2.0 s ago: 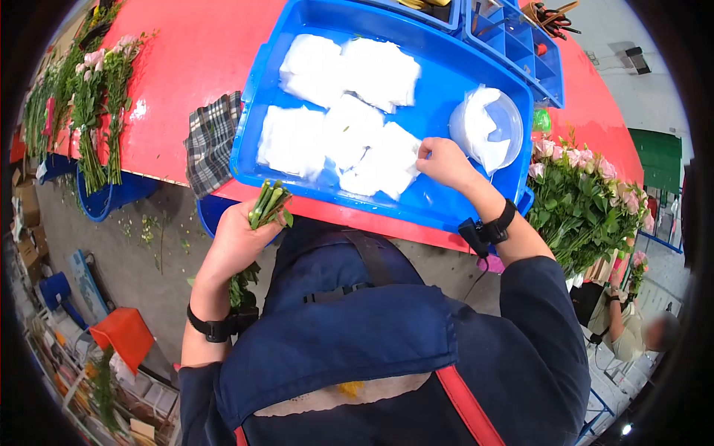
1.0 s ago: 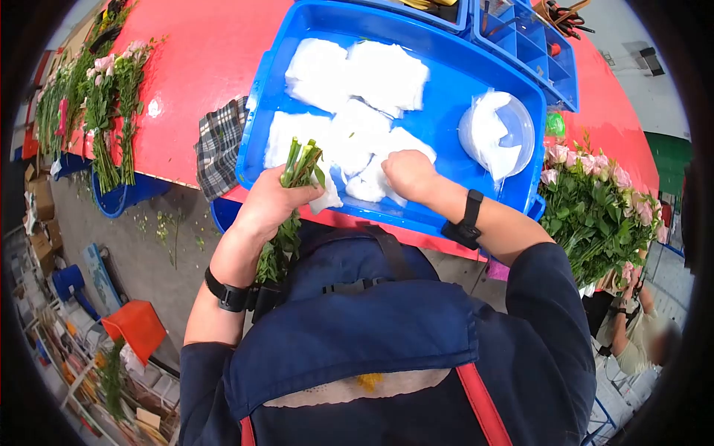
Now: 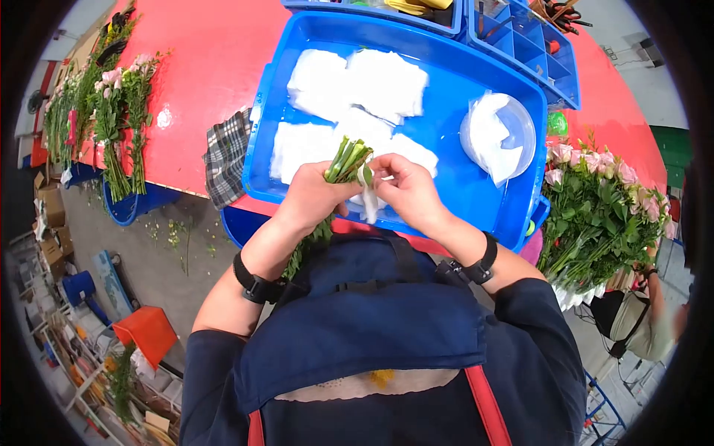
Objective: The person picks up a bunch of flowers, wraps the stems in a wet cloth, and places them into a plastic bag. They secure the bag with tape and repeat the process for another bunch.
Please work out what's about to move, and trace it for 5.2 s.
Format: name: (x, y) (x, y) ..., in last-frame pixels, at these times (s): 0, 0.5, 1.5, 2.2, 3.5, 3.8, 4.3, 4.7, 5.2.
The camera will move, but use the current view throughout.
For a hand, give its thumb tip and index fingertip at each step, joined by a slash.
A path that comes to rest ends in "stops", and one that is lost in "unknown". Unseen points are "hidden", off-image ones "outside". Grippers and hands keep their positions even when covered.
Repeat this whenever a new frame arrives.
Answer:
bunch of pink flowers: (318, 232) (297, 241) (295, 248) (282, 251) (275, 263) (268, 263) (268, 264) (274, 267) (300, 243)
wet white cloth: (368, 195) (364, 178) (345, 184) (326, 184) (324, 193) (336, 184) (294, 180) (295, 180) (336, 158)
left hand: (361, 186)/(360, 183) (335, 195)/(331, 191) (330, 198)/(328, 190) (308, 203)/(306, 199) (303, 224)/(310, 208) (306, 211)/(308, 200) (313, 205)/(309, 198) (308, 206)/(319, 200) (312, 170)/(334, 183)
right hand: (372, 178)/(369, 171) (441, 142)/(421, 135) (372, 176)/(358, 165) (362, 146)/(366, 142) (342, 165)/(336, 154) (347, 170)/(346, 158) (301, 206)/(288, 173) (287, 207)/(272, 157) (305, 182)/(302, 159)

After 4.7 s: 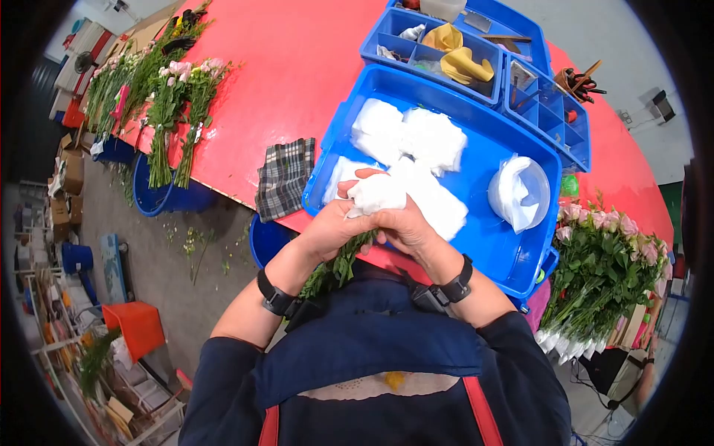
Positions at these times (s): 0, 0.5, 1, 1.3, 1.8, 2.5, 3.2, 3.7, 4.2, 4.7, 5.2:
bunch of pink flowers: (340, 263) (364, 250) (375, 247) (353, 242) (353, 249) (380, 271) (314, 291) (300, 259) (289, 314) (271, 303) (304, 295)
wet white cloth: (376, 194) (405, 185) (422, 184) (396, 183) (395, 189) (428, 202) (372, 235) (345, 205) (333, 256) (314, 241) (361, 221)
clear plastic bag: hidden hidden hidden (523, 187) (521, 205) (547, 194) (394, 229) (471, 218) (352, 270) (299, 261) (343, 257)
left hand: (381, 217)/(386, 217) (383, 193)/(395, 208) (406, 201)/(408, 215) (387, 194)/(391, 196) (386, 205)/(391, 209) (416, 220)/(418, 217) (352, 252)/(358, 242) (325, 216)/(327, 204) (312, 277)/(325, 272) (290, 263)/(289, 249) (327, 248)/(336, 241)
right hand: (373, 210)/(360, 173) (386, 196)/(382, 180) (407, 190)/(397, 188) (509, 203)/(515, 197) (524, 210)/(526, 215) (563, 183)/(561, 180) (406, 226)/(410, 227) (488, 211)/(486, 198) (361, 262)/(360, 254) (286, 305)/(290, 300) (286, 303)/(286, 282)

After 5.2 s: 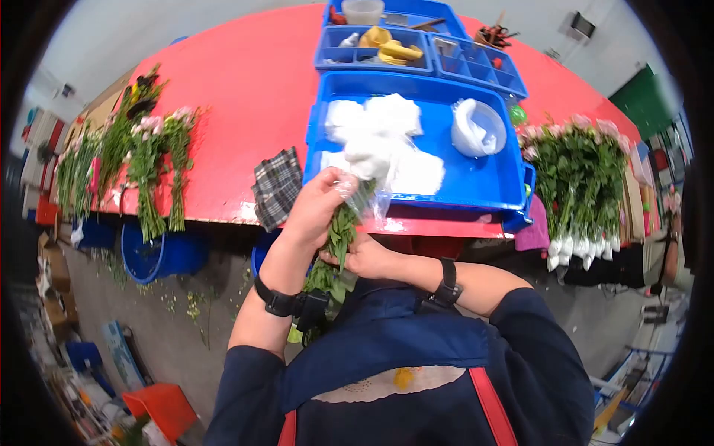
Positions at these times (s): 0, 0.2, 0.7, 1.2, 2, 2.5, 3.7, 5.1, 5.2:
bunch of pink flowers: (337, 248) (352, 250) (420, 248) (477, 246) (535, 274) (514, 261) (502, 287) (646, 208) (645, 208)
wet white cloth: (366, 159) (396, 150) (479, 156) (520, 209) (562, 246) (550, 232) (538, 252) (614, 271) (613, 264)
clear plastic bag: (364, 182) (393, 171) (476, 177) (519, 213) (562, 248) (551, 234) (541, 254) (615, 268) (615, 262)
left hand: (349, 176)/(353, 174) (371, 198)/(374, 191) (464, 210)/(460, 198) (512, 230)/(502, 233) (553, 266)/(542, 267) (540, 251)/(532, 248) (515, 269)/(505, 266) (534, 268)/(549, 251) (498, 274)/(513, 251)
right hand: (323, 260)/(316, 243) (342, 243)/(335, 227) (481, 204)/(472, 189) (514, 249)/(512, 248) (548, 252)/(550, 237) (529, 244)/(528, 241) (539, 268)/(532, 275) (622, 253)/(623, 256) (623, 246)/(623, 250)

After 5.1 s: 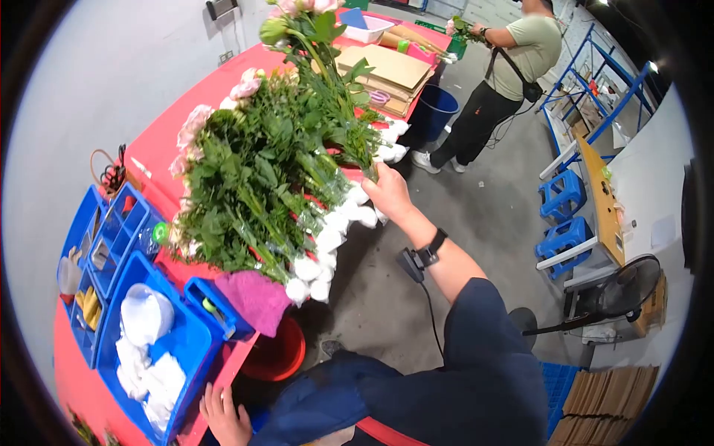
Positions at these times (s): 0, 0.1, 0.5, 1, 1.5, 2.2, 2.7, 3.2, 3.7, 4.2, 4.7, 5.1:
bunch of pink flowers: (332, 89) (342, 83) (343, 110) (326, 128) hidden hidden hidden hidden hidden hidden hidden hidden
wet white cloth: (383, 210) (382, 193) hidden hidden hidden hidden hidden hidden hidden hidden hidden hidden
clear plastic bag: (380, 205) (381, 188) hidden hidden hidden hidden hidden hidden hidden hidden hidden hidden
left hand: (240, 407)/(226, 387) (245, 417)/(228, 396) (255, 424)/(241, 408) (247, 440)/(235, 427) outside outside outside unknown
right hand: (365, 181)/(375, 176) (366, 163)/(376, 161) (358, 149)/(366, 148) (352, 159)/(361, 157) (241, 248)/(239, 241) outside/(156, 445) outside outside outside outside outside outside

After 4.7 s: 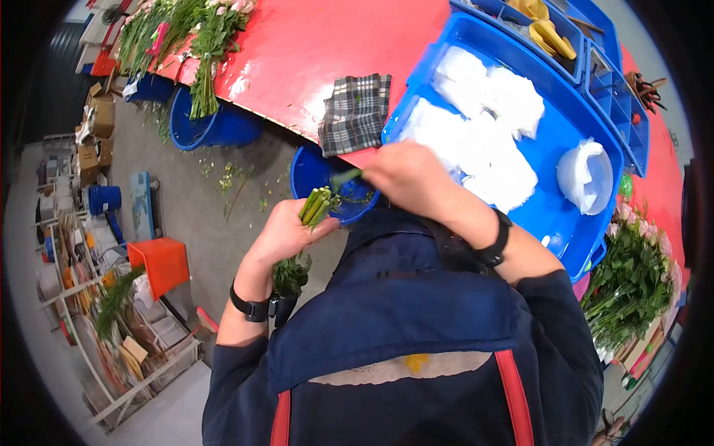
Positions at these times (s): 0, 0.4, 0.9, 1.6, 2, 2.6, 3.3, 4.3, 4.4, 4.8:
bunch of pink flowers: (295, 251) (309, 262) (382, 251) (469, 177) (488, 173) (467, 168) (496, 154) (468, 147) (442, 139) (392, 131)
wet white cloth: hidden hidden (506, 148) (491, 143) (483, 159) (495, 132) (487, 119) (480, 91) (454, 83) (417, 82)
clear plastic bag: hidden hidden hidden hidden hidden hidden hidden (461, 145) (461, 145) (427, 135)
left hand: (334, 224)/(323, 225) (330, 228)/(320, 229) (356, 217)/(350, 216) (469, 158)/(462, 164) (461, 161)/(456, 157) (468, 146)/(459, 149) (467, 133)/(472, 145) (452, 99)/(457, 120) (435, 91)/(438, 109) (403, 91)/(410, 102)
right hand: (374, 178)/(375, 175) (356, 209)/(357, 206) (403, 213)/(391, 181) (500, 149)/(503, 146) (494, 166)/(490, 162) (497, 135)/(496, 124) (478, 132)/(471, 101) (464, 98)/(451, 101) (452, 105)/(445, 108) (422, 155)/(429, 156)

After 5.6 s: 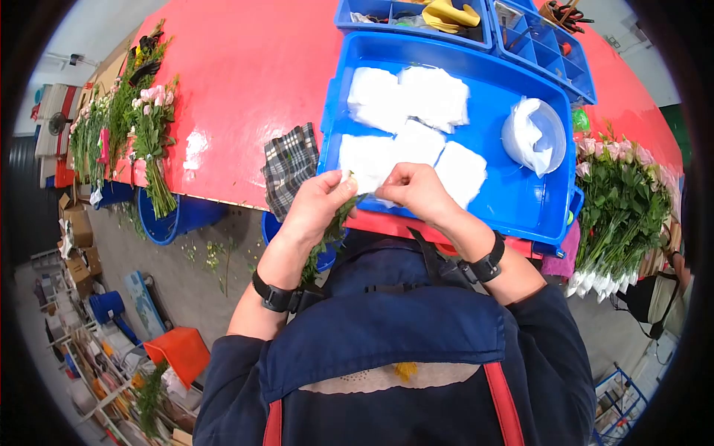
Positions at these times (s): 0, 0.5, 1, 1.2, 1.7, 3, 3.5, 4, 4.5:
bunch of pink flowers: (328, 234) (334, 234) (273, 250) (264, 249) (290, 234) (470, 272) (532, 295) (537, 305) (491, 306)
wet white cloth: (364, 169) (371, 167) (357, 163) (352, 163) (326, 139) (531, 254) (578, 278) (581, 308) (565, 283)
clear plastic bag: (382, 194) (389, 195) (384, 184) (363, 168) (319, 151) (527, 256) (573, 282) (576, 308) (561, 284)
left hand: (353, 180)/(361, 183) (360, 177)/(368, 178) (352, 187)/(351, 182) (337, 184)/(328, 172) (298, 163)/(313, 161) (512, 276)/(501, 266) (557, 298)/(549, 295) (561, 318)/(554, 313) (526, 290)/(521, 283)
right hand: (381, 190)/(386, 191) (382, 196)/(390, 189) (380, 160)/(380, 160) (345, 219)/(347, 215) (290, 243)/(291, 235) (564, 259)/(562, 256) (558, 306)/(557, 305) (560, 282)/(563, 276) (556, 301)/(545, 305)

